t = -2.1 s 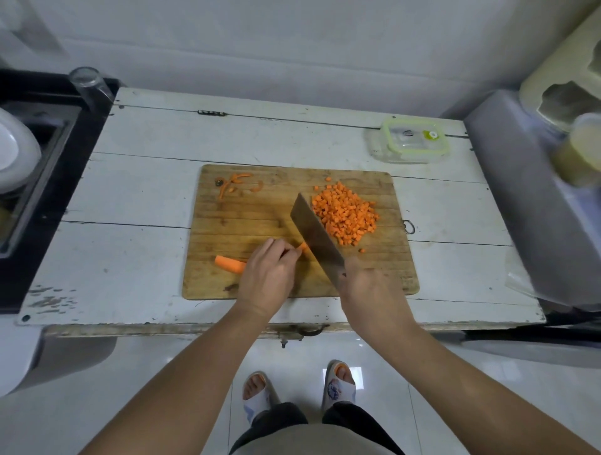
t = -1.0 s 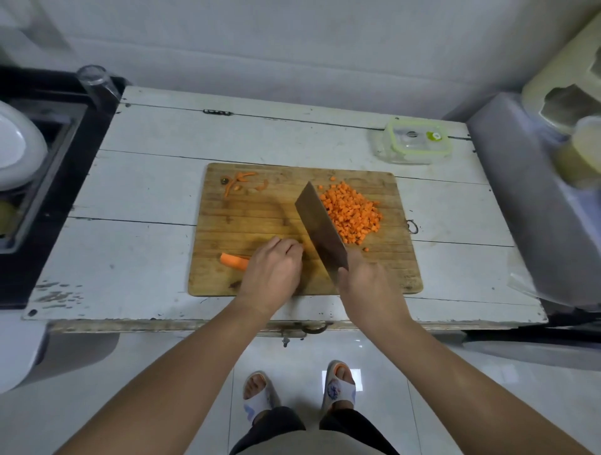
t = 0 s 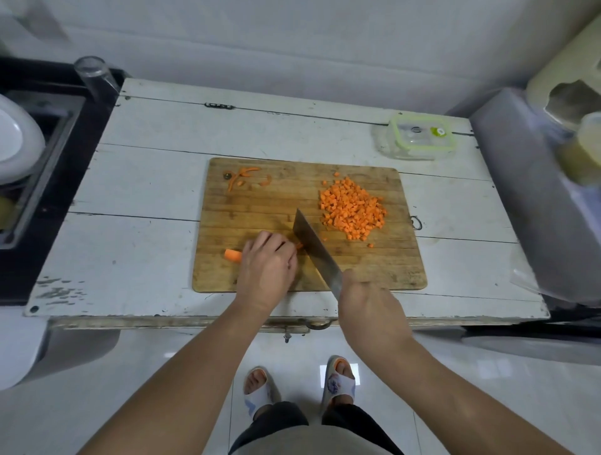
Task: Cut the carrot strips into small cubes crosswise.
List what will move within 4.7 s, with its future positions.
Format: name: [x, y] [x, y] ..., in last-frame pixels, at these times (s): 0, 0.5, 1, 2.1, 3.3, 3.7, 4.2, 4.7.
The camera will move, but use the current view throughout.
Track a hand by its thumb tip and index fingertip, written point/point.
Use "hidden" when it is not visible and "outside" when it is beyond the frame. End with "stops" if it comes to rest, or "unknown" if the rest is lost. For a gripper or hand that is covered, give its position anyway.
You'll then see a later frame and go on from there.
cleaver with wooden handle: [318, 253] [320, 246] [319, 232] [299, 245] [313, 235] [295, 230] [327, 224] [367, 248]
thick carrot piece: [235, 255] [235, 255] [235, 255] [235, 255] hidden [250, 259] [266, 254] [264, 253]
left hand: [288, 251]/[290, 254] [289, 250]/[289, 250] [290, 252]/[288, 247] [277, 249]/[277, 249] [272, 225]/[275, 230] [244, 263]/[248, 241] [250, 234]/[254, 214] [327, 222]/[344, 221]
right hand: [357, 303]/[347, 292] [350, 285]/[350, 283] [340, 268]/[346, 269] [332, 290]/[323, 280] [332, 266]/[337, 265] [323, 266]/[323, 258] [389, 265]/[376, 251] [412, 275]/[396, 260]

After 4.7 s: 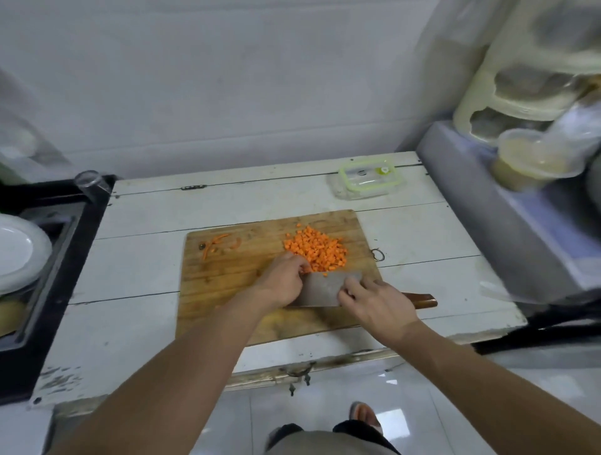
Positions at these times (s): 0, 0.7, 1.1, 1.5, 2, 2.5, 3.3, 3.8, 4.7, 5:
cleaver with wooden handle: [327, 289] [299, 273] [286, 282] [279, 291] [268, 304] [261, 295] [254, 301] [249, 304] [255, 301] [251, 296]
thick carrot piece: [235, 311] [234, 310] [251, 310] [250, 311] [254, 307] [252, 304] [248, 303] [247, 302] [261, 322] [258, 317]
left hand: [289, 271]/[307, 267] [230, 317]/[237, 296] [242, 318]/[249, 306] [234, 318]/[240, 323] [247, 307]/[256, 318] [250, 309]/[260, 316] [251, 317]/[265, 324] [257, 310]/[267, 323] [249, 316]/[263, 322] [249, 316]/[263, 320]
right hand: [372, 307]/[354, 295] [323, 295]/[324, 304] [313, 305]/[315, 316] [308, 310]/[310, 319] [289, 322]/[291, 328] [287, 315]/[293, 318] [295, 342]/[281, 326] [291, 353]/[276, 322] [293, 336]/[280, 317] [288, 340]/[276, 313]

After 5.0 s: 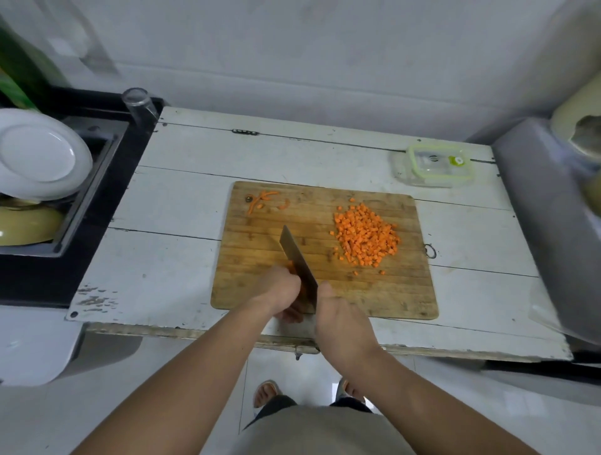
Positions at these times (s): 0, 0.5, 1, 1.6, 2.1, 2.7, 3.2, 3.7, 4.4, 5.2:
cleaver with wooden handle: [300, 265] [304, 268] [304, 278] [301, 276] [324, 269] [366, 272] [312, 259] [326, 260] [324, 259] [322, 255]
thick carrot piece: [300, 287] [296, 279] [291, 271] [295, 274] [299, 276] [301, 277] [302, 272] stops
left hand: [292, 284]/[303, 290] [291, 282]/[301, 294] [289, 287]/[304, 293] [288, 289]/[302, 295] [290, 285]/[295, 301] [299, 281]/[298, 267] [294, 283]/[300, 272] [294, 284]/[303, 271] [298, 278]/[296, 281] [295, 276]/[296, 276]
right hand: [331, 318]/[323, 289] [329, 309]/[324, 296] [339, 328]/[329, 310] [338, 327]/[327, 302] [343, 302]/[344, 296] [379, 301]/[376, 293] [347, 303]/[336, 290] [343, 288]/[348, 287] [344, 293]/[348, 291] [343, 293]/[343, 290]

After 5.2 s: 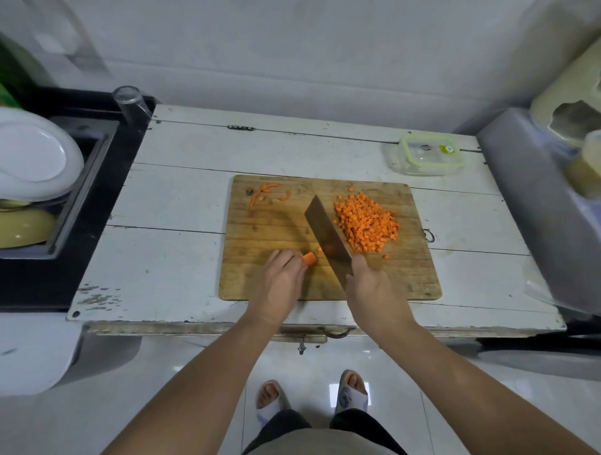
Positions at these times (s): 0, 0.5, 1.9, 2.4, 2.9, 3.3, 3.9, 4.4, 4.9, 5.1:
cleaver with wooden handle: [330, 240] [320, 253] [314, 251] [324, 246] [303, 243] [331, 239] [300, 249] [307, 261] [304, 239] [352, 231]
thick carrot piece: [308, 259] [307, 260] [306, 260] [306, 262] [304, 262] [301, 262] [299, 264] stops
left hand: [303, 263]/[303, 264] [300, 265]/[301, 268] [297, 266]/[300, 269] [299, 266]/[300, 270] [289, 270]/[299, 272] [295, 271]/[301, 267] [285, 276]/[297, 270] [285, 274]/[292, 276] [286, 272]/[293, 272] [290, 270]/[293, 270]
right hand: [353, 275]/[352, 272] [357, 301]/[347, 292] [350, 293]/[340, 284] [349, 278]/[352, 277] [340, 287]/[329, 276] [352, 269]/[356, 265] [335, 291]/[328, 282] [340, 298]/[337, 293] [333, 274]/[330, 264] [373, 257]/[374, 251]

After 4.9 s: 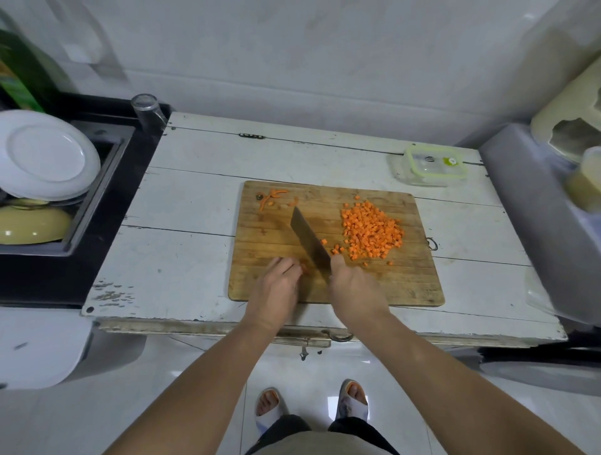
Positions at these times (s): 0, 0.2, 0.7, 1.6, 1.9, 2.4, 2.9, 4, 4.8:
cleaver with wooden handle: [312, 243] [358, 237] [329, 257] [359, 246] [327, 264] [317, 248] [335, 256] [339, 245] [309, 259]
thick carrot piece: [303, 268] [304, 269] [315, 269] [312, 264] stops
left hand: [294, 275]/[300, 275] [298, 273]/[301, 273] [308, 271]/[313, 270] [306, 271]/[309, 271] [303, 274]/[310, 276] [302, 275]/[309, 276] [292, 265]/[295, 267] [302, 265]/[305, 269] [299, 268]/[304, 267]
right hand: [339, 277]/[337, 267] [378, 262]/[380, 257] [354, 291]/[354, 287] [380, 271]/[383, 270] [357, 300]/[354, 295] [348, 284]/[344, 274] [356, 282]/[361, 279] [358, 274]/[362, 268] [349, 309]/[335, 289]

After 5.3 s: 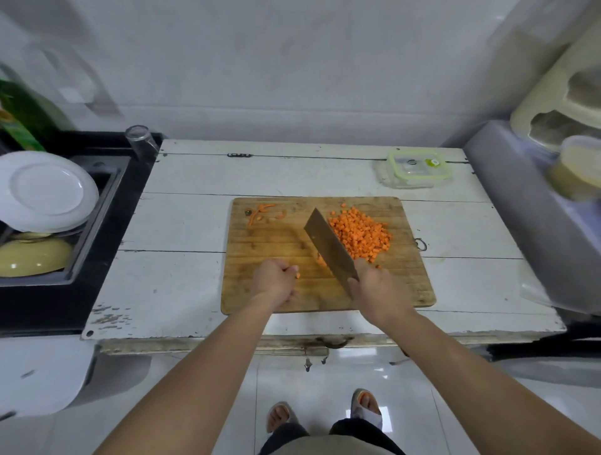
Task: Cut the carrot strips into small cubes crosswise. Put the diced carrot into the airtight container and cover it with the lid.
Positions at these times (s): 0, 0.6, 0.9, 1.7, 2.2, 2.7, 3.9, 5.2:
cleaver with wooden handle: [332, 250] [342, 243] [333, 254] [387, 257] [394, 226] [410, 236] [444, 199] [530, 174]
pile of diced carrot: [360, 234] [360, 234] [360, 234] [360, 234] [352, 245] [352, 233] [358, 229] [368, 226]
clear airtight container with green-rimmed lid: [419, 169] [419, 169] [419, 169] [419, 169] [419, 169] [419, 169] [419, 169] [463, 213]
left hand: [292, 266]/[296, 275] [256, 290]/[263, 275] [256, 255]/[268, 250] [360, 251]/[375, 244] [326, 251]/[334, 219] [359, 255]/[381, 214] [415, 216]/[416, 227] [475, 209]/[452, 194]
right hand: [352, 274]/[355, 270] [366, 274]/[362, 265] [397, 286]/[378, 275] [420, 257]/[404, 255] [419, 248]/[424, 251] [440, 260]/[439, 253] [455, 234]/[443, 220] [537, 197]/[536, 205]

